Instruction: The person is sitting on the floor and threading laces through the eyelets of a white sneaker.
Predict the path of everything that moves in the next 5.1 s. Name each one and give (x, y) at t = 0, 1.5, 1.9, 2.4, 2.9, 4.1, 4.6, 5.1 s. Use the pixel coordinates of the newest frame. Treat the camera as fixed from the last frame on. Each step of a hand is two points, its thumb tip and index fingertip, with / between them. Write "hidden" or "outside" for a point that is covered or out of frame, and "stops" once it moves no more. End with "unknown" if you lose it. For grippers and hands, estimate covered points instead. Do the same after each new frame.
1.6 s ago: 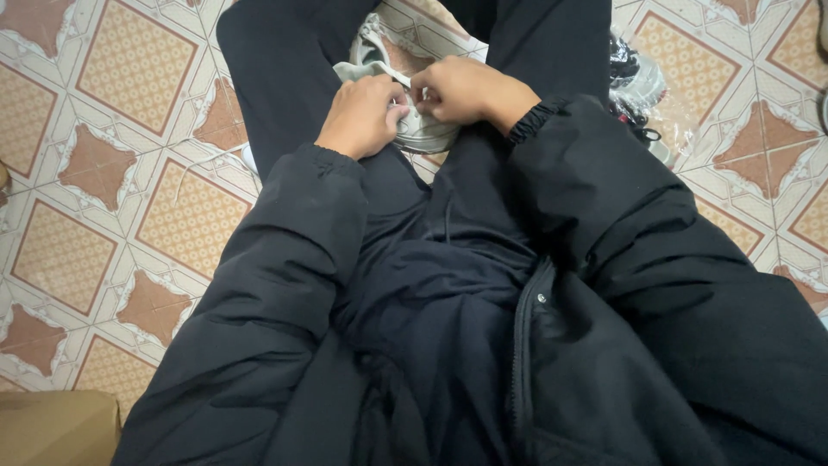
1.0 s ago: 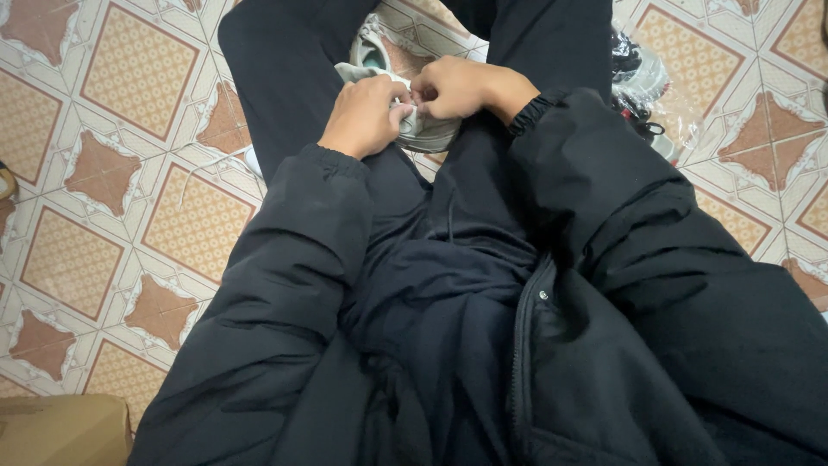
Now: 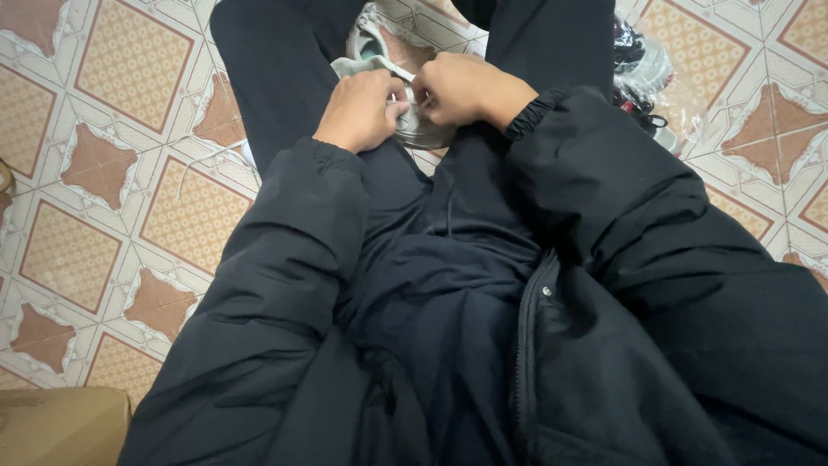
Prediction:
white sneaker with teal insole: (404, 111) (422, 91) (425, 86) (429, 87) (432, 78) (433, 74) (426, 72) (417, 80)
white shoelace: (404, 76) (412, 70) (407, 65) (411, 58) (428, 50) (431, 48) (412, 43) (406, 42)
left hand: (396, 108)/(396, 106) (409, 98)/(414, 95) (406, 75)/(403, 77) (409, 69)/(416, 83) (416, 86)/(423, 84) (422, 74)/(420, 73) (403, 53)/(410, 56) (389, 50)/(396, 61)
right hand: (433, 108)/(427, 101) (422, 72)/(425, 75) (420, 65)/(425, 68) (416, 52)/(427, 69) (445, 23)/(448, 40) (464, 4)/(475, 31) (470, 1)/(472, 23) (463, 1)/(465, 23)

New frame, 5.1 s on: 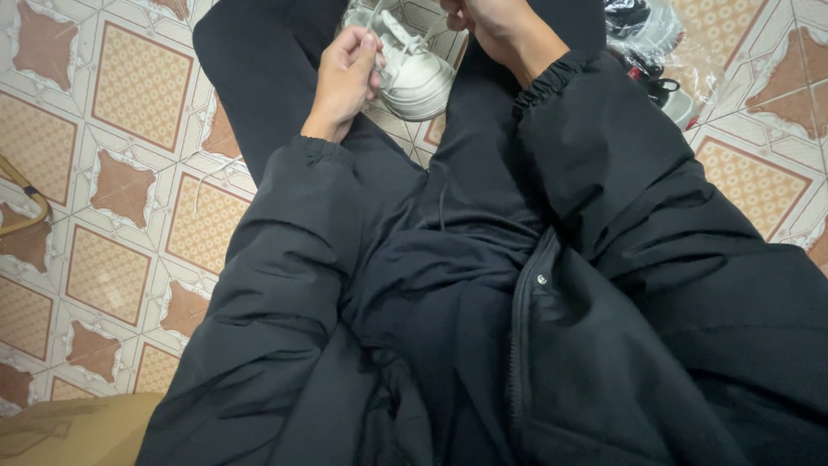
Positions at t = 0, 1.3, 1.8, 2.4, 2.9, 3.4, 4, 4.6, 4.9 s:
white sneaker with teal insole: (404, 65) (438, 55) (444, 56) (420, 74) (423, 96) (418, 90) (381, 106) stops
white shoelace: (388, 26) (411, 28) (421, 33) (380, 22) (392, 37) (397, 44) (356, 53) (335, 64) (330, 72)
left hand: (371, 37)/(380, 48) (392, 51)/(395, 60) (402, 75)/(407, 84) (363, 40)/(368, 60) (372, 51)/(375, 69) (410, 80)/(409, 74) (385, 68)/(391, 56) (303, 55)/(331, 61) (284, 58)/(323, 68)
right hand: outside outside/(467, 4) unknown

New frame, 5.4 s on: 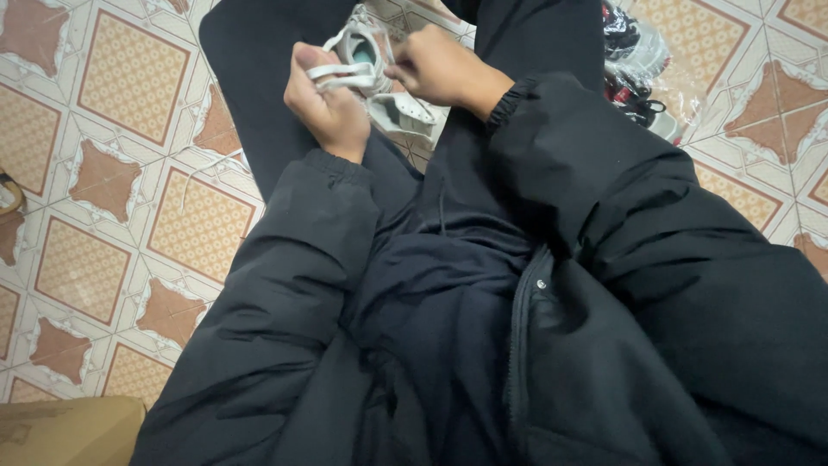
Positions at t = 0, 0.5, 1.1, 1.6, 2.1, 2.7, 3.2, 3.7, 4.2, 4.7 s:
white sneaker with teal insole: (404, 115) (419, 107) (414, 96) (413, 97) (396, 107) (410, 95) (410, 85) stops
white shoelace: (344, 76) (369, 46) (404, 35) (380, 51) (363, 64) (387, 73) (395, 85) (364, 41) (374, 63) (395, 37)
left hand: (312, 58)/(337, 69) (354, 65)/(361, 50) (402, 80)/(406, 65) (361, 72)/(373, 39) (350, 47)/(356, 32) (377, 82)/(388, 79) (387, 102)/(388, 104) (327, 29)/(339, 62) (348, 45)/(378, 71) (380, 42)/(396, 35)
right hand: (395, 72)/(412, 74) (397, 36)/(405, 46) (396, 33)/(386, 46) (401, 17)/(394, 26) (391, 86)/(377, 60) (419, 70)/(381, 34) (384, 103)/(380, 69) (386, 31)/(373, 27) (374, 74)/(361, 87) (376, 23)/(393, 55)

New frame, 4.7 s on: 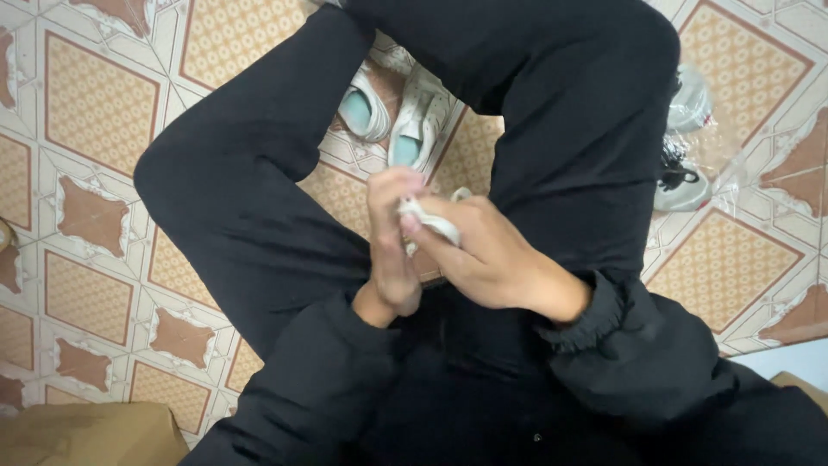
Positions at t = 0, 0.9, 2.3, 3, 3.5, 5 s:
white sneaker with teal insole: (419, 119) (438, 160) (439, 127) (408, 157) (413, 149) (400, 159)
white shoelace: (430, 220) (518, 156) (494, 154) (422, 221) (456, 206) (410, 225)
left hand: (411, 230)/(427, 189) (464, 201)/(457, 216) (429, 139)/(421, 107) (400, 179)/(390, 167) (401, 167)/(395, 154) (397, 177)/(388, 165)
right hand: (408, 218)/(426, 251) (503, 147)/(514, 208) (492, 145)/(495, 197) (426, 229)/(464, 254) (489, 208)/(520, 230) (424, 247)/(419, 225)

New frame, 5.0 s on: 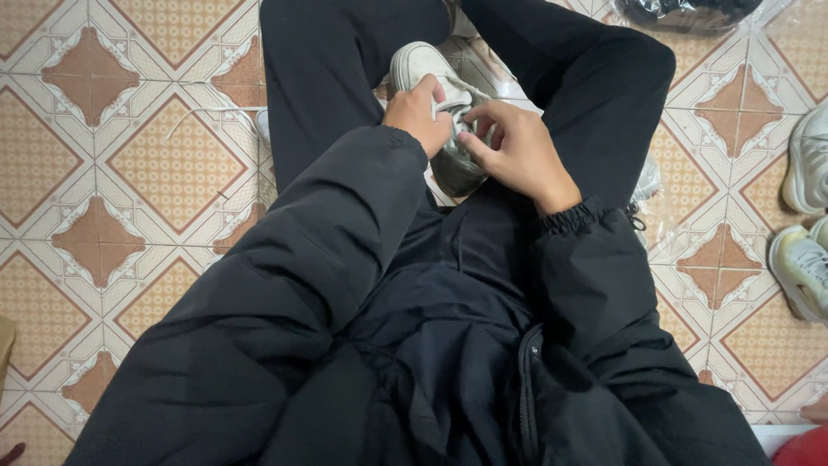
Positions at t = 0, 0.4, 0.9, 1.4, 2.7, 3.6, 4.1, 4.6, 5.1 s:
white sneaker with teal insole: (437, 114) (437, 112) (441, 109) (454, 98) (456, 123) (465, 96) (474, 47) (481, 25) (481, 25)
white sneaker with teal insole: (406, 78) (406, 78) (406, 78) (406, 78) (406, 78) (406, 78) (406, 78) (417, 60) (417, 84)
white shoelace: (463, 119) (460, 132) (458, 133) (460, 148) (460, 152) (467, 104) (482, 81) (486, 53) (486, 53)
left hand: (438, 116)/(436, 103) (438, 117)/(437, 102) (436, 119)/(438, 102) (432, 116)/(444, 97) (432, 123)/(438, 103) (458, 106)/(461, 95) (456, 119)/(461, 104) (441, 107)/(419, 85) (430, 136)/(421, 136)
right hand: (467, 141)/(468, 125) (465, 151)/(457, 138) (471, 127)/(473, 126) (482, 124)/(498, 125) (486, 130)/(486, 123) (487, 96)/(486, 98) (472, 93)/(469, 96) (473, 87)/(466, 92) (470, 84)/(467, 90)

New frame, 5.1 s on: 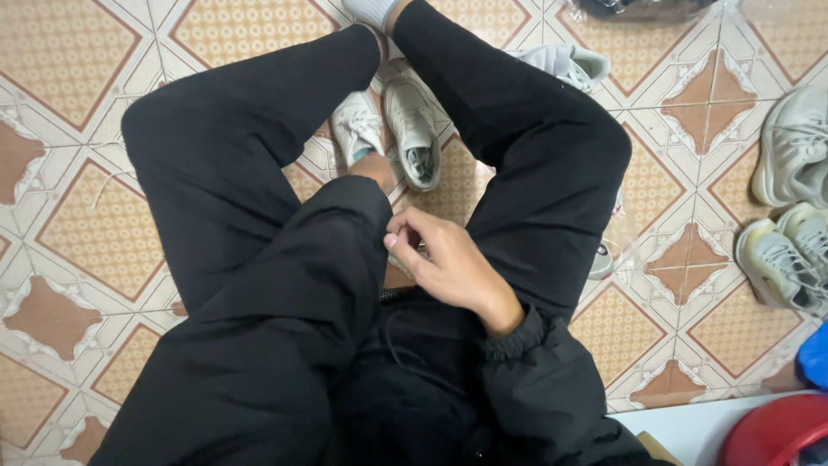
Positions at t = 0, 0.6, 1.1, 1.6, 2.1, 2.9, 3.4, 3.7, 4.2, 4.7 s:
white sneaker with teal insole: (358, 129) (361, 101) (386, 172) (400, 185) (401, 205) (407, 234) (407, 223) (406, 244) (406, 256) (407, 267)
left hand: (383, 174)/(375, 168) (392, 139)/(385, 131) (407, 246)/(411, 238) (404, 246)/(408, 263) (403, 287)/(390, 285) (401, 278)/(398, 271) (419, 202)/(416, 199) (396, 223)/(397, 238) (372, 225)/(402, 218) (409, 269)/(405, 261)
right hand: (393, 243)/(392, 239) (391, 216)/(392, 208) (393, 181)/(428, 153) (417, 247)/(443, 184) (416, 246)/(433, 200) (405, 238)/(419, 240) (427, 215)/(422, 217) (435, 217)/(426, 219) (454, 226)/(444, 224) (427, 232)/(422, 230)

